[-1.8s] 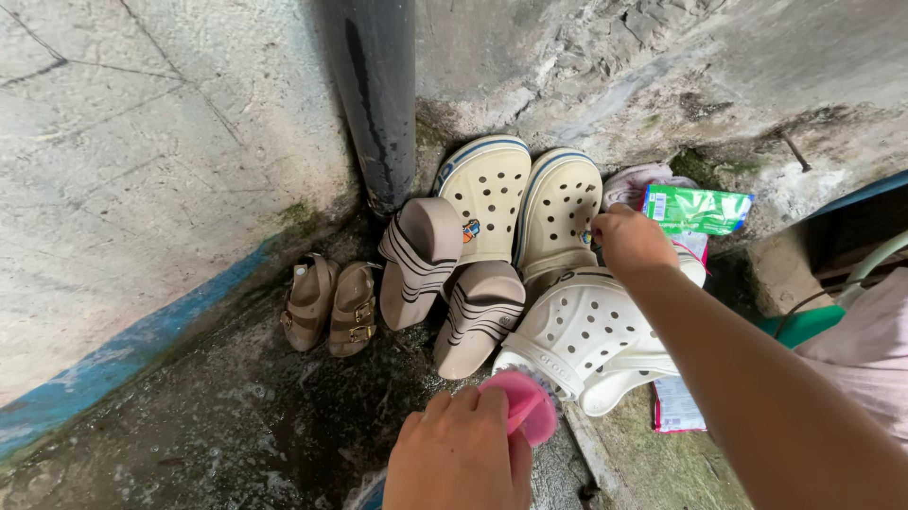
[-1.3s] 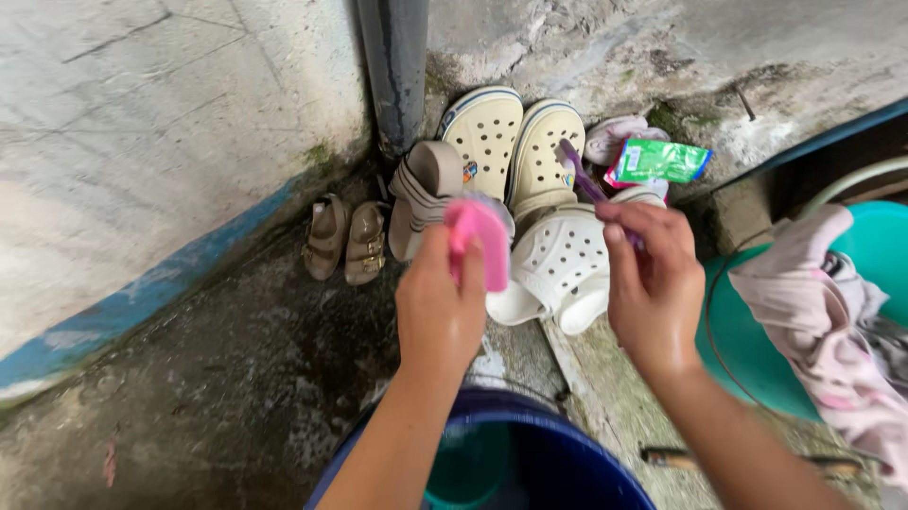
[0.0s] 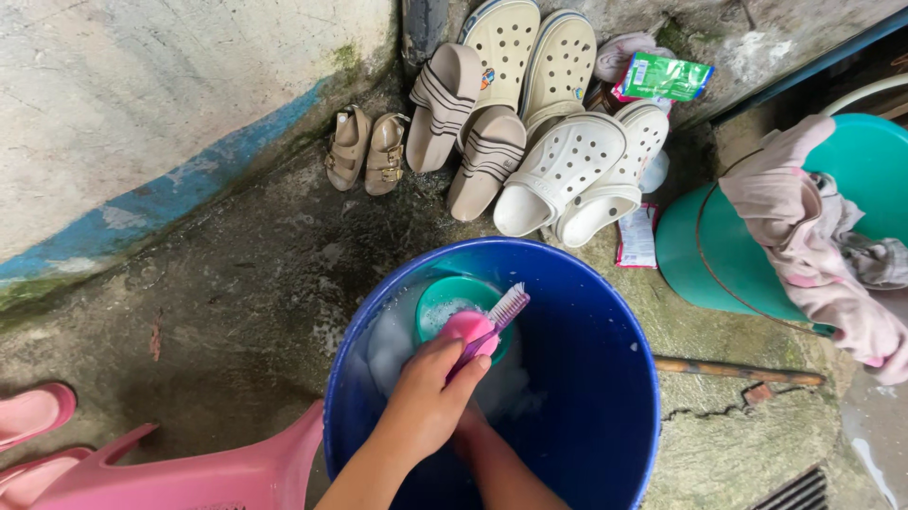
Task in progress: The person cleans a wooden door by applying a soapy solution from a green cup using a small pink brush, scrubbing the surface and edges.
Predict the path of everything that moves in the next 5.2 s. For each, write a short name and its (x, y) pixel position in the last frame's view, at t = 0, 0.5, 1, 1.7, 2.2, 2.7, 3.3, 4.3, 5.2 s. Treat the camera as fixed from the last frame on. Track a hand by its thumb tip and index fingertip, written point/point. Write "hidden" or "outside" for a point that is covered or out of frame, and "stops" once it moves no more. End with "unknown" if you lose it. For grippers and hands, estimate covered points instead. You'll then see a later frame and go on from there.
pink scrub brush: (468, 336) (427, 331) (416, 336) (415, 218) hidden hidden hidden hidden hidden
purple toothbrush: (488, 327) (442, 320) (357, 292) (318, 428) hidden hidden hidden hidden hidden
green plastic dipper cup with handle: (460, 317) (462, 362) (437, 371) hidden hidden hidden hidden hidden hidden
left hand: (483, 362)/(480, 348) (447, 351)/(440, 342) (390, 339)/(408, 342) (223, 471)/(196, 386) unknown
right hand: (425, 380)/(420, 364) (474, 417)/(475, 386) (481, 461)/(476, 417) (572, 508)/(542, 400) unknown

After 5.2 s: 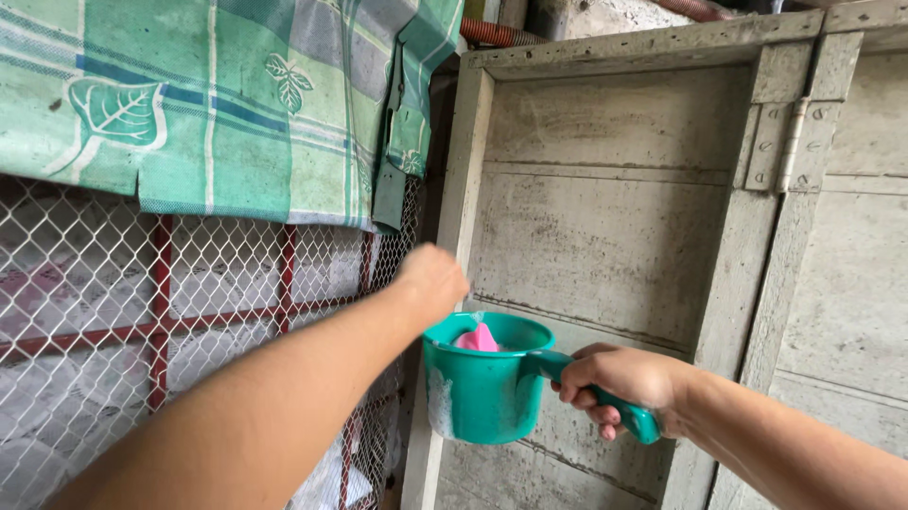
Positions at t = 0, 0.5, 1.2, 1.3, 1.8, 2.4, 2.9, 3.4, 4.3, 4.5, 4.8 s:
pink scrub brush: (477, 340) (463, 330) (449, 337) (446, 328) (454, 234) hidden hidden hidden hidden (463, 250) (466, 255)
purple toothbrush: (454, 259) (458, 227) (407, 345) (403, 327) (453, 106) (450, 134) hidden hidden (449, 205) (400, 234) (482, 177)
green plastic dipper cup with handle: (487, 377) (471, 369) (458, 370) (457, 365) (462, 280) (454, 267) (468, 255) (469, 255) (472, 268) (471, 291) (473, 297)
left hand: (443, 279)/(442, 280) (427, 224)/(424, 225) (397, 335)/(408, 319) (405, 304)/(411, 297) (433, 112)/(430, 116) (428, 130)/(427, 133) (456, 92)/(456, 90) (452, 74)/(451, 84) (418, 182)/(422, 170) (383, 233)/(376, 218) (420, 256)/(420, 244)
right hand: (561, 389)/(567, 395) (547, 377)/(557, 381) (541, 383)/(550, 381) (536, 373)/(546, 375) (550, 266)/(565, 281) (539, 232)/(556, 266) (553, 214)/(571, 247) (553, 213)/(569, 244) (557, 240)/(571, 265) (547, 273)/(574, 294) (549, 276)/(570, 292)

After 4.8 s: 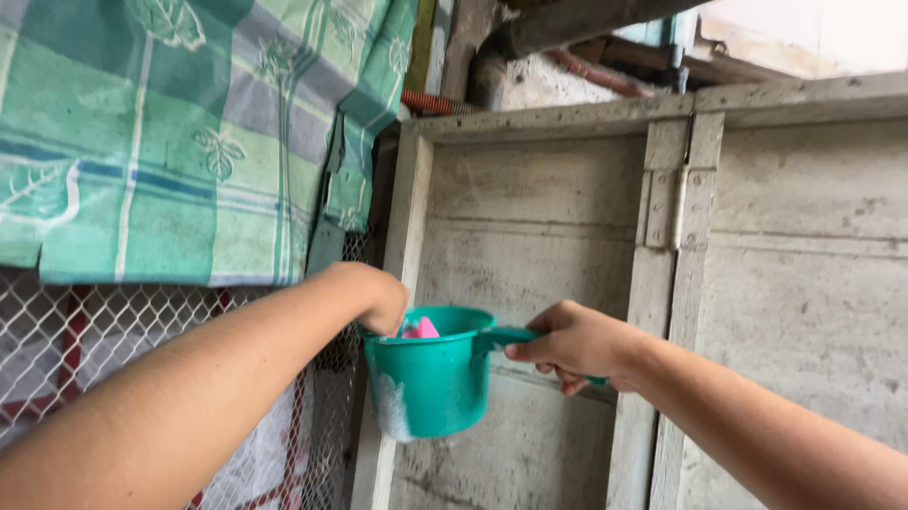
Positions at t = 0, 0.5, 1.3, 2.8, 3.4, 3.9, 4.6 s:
pink scrub brush: (423, 329) hidden hidden (428, 364) outside (467, 504) (458, 411)
purple toothbrush: (441, 248) (571, 160) (461, 176) (391, 302) (409, 490) (408, 502) (455, 254)
green plastic dipper cup with handle: (430, 373) (481, 338) (458, 338) (429, 410) outside outside (476, 445)
left hand: (379, 325)/(380, 312) (538, 169)/(539, 169) (435, 183)/(439, 186) (384, 350)/(375, 355) (400, 464)/(387, 468) (404, 475)/(403, 469) (448, 300)/(448, 265)
right hand: (506, 350)/(528, 366) (530, 310)/(561, 327) (534, 306)/(559, 328) (505, 405)/(521, 430) outside outside (523, 464)/(534, 470)

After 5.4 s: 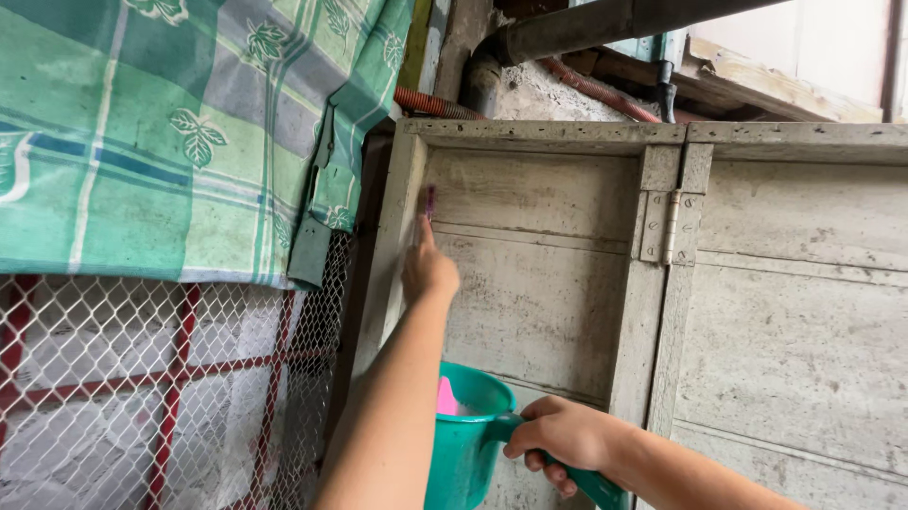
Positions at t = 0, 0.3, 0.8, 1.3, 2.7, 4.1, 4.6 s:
pink scrub brush: (445, 398) (439, 393) (427, 384) hidden (482, 405) (459, 448) (462, 433)
purple toothbrush: (427, 207) (494, 191) (603, 199) (584, 264) (530, 320) (486, 440) (434, 282)
green plastic dipper cup with handle: (464, 436) (474, 429) (410, 408) (464, 427) (480, 444) (462, 479) (461, 468)
left hand: (439, 254)/(429, 213) (484, 216)/(483, 215) (589, 245)/(591, 203) (552, 290)/(576, 261) (481, 318)/(520, 314) (472, 437)/(483, 447) (409, 289)/(413, 290)
right hand: (511, 448)/(518, 454) (511, 443)/(519, 448) (499, 413)/(508, 438) (514, 456)/(528, 464) (544, 463)/(555, 477) (525, 502)/(547, 502) (527, 497)/(552, 503)

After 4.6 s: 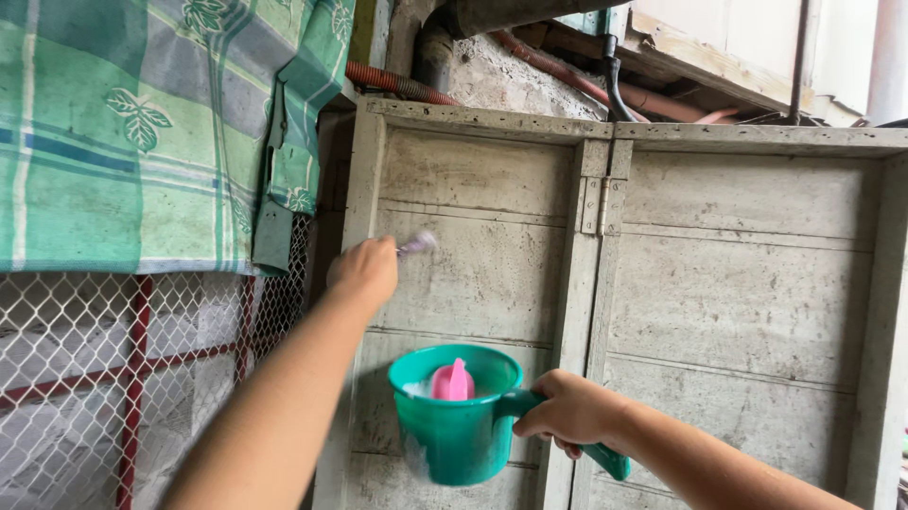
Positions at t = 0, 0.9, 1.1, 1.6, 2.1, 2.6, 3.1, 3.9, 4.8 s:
pink scrub brush: (453, 382) (466, 373) (466, 372) (479, 378) (494, 334) (498, 318) (502, 302) (492, 294) (480, 301)
purple toothbrush: (409, 248) (487, 323) (499, 355) (464, 264) (434, 185) (547, 164) (539, 180) (486, 154) (420, 138)
green plastic dipper cup with handle: (454, 414) (467, 403) (470, 406) (477, 410) (496, 368) (496, 327) (510, 337) (493, 327) (482, 334)
left hand: (384, 256)/(388, 257) (458, 320)/(460, 319) (480, 346)/(459, 356) (444, 377)/(457, 380) (419, 207)/(421, 210) (535, 193)/(538, 195) (520, 199)/(526, 197) (462, 168)/(464, 173) (407, 165)/(396, 135)
right hand: (517, 430)/(538, 432) (526, 419)/(546, 420) (529, 418)/(550, 421) (533, 422)/(557, 422) (554, 383)/(573, 391) (549, 344)/(569, 352) (552, 344)/(572, 349) (548, 333)/(567, 339) (536, 340)/(554, 347)

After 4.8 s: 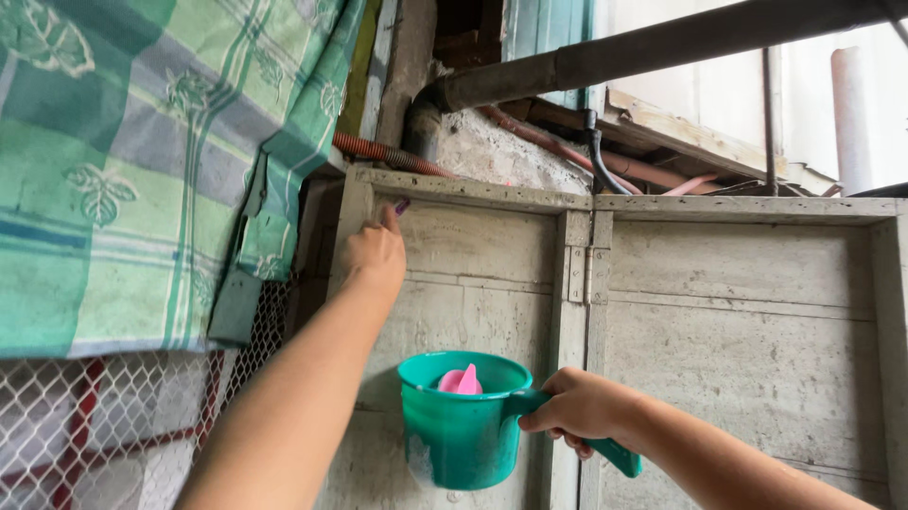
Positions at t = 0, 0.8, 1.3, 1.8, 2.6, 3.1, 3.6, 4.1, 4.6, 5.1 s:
pink scrub brush: (460, 381) (447, 384) (443, 395) (448, 448) outside outside outside outside (407, 447) (417, 369)
purple toothbrush: (397, 210) (401, 245) (422, 242) (435, 358) outside outside outside outside (323, 348) (348, 244)
green plastic dipper cup with handle: (463, 419) (455, 422) (461, 433) (453, 487) outside outside outside outside (400, 478) (408, 405)
left hand: (384, 237)/(373, 207) (404, 288)/(386, 255) (425, 266)/(424, 273) (416, 358)/(389, 389) outside outside outside outside (300, 377)/(294, 381) (334, 266)/(332, 275)
right hand: (522, 425)/(541, 432) (507, 426)/(531, 433) (508, 437)/(535, 443) (516, 502)/(540, 509) outside outside outside outside (461, 505)/(476, 509) (457, 404)/(479, 422)

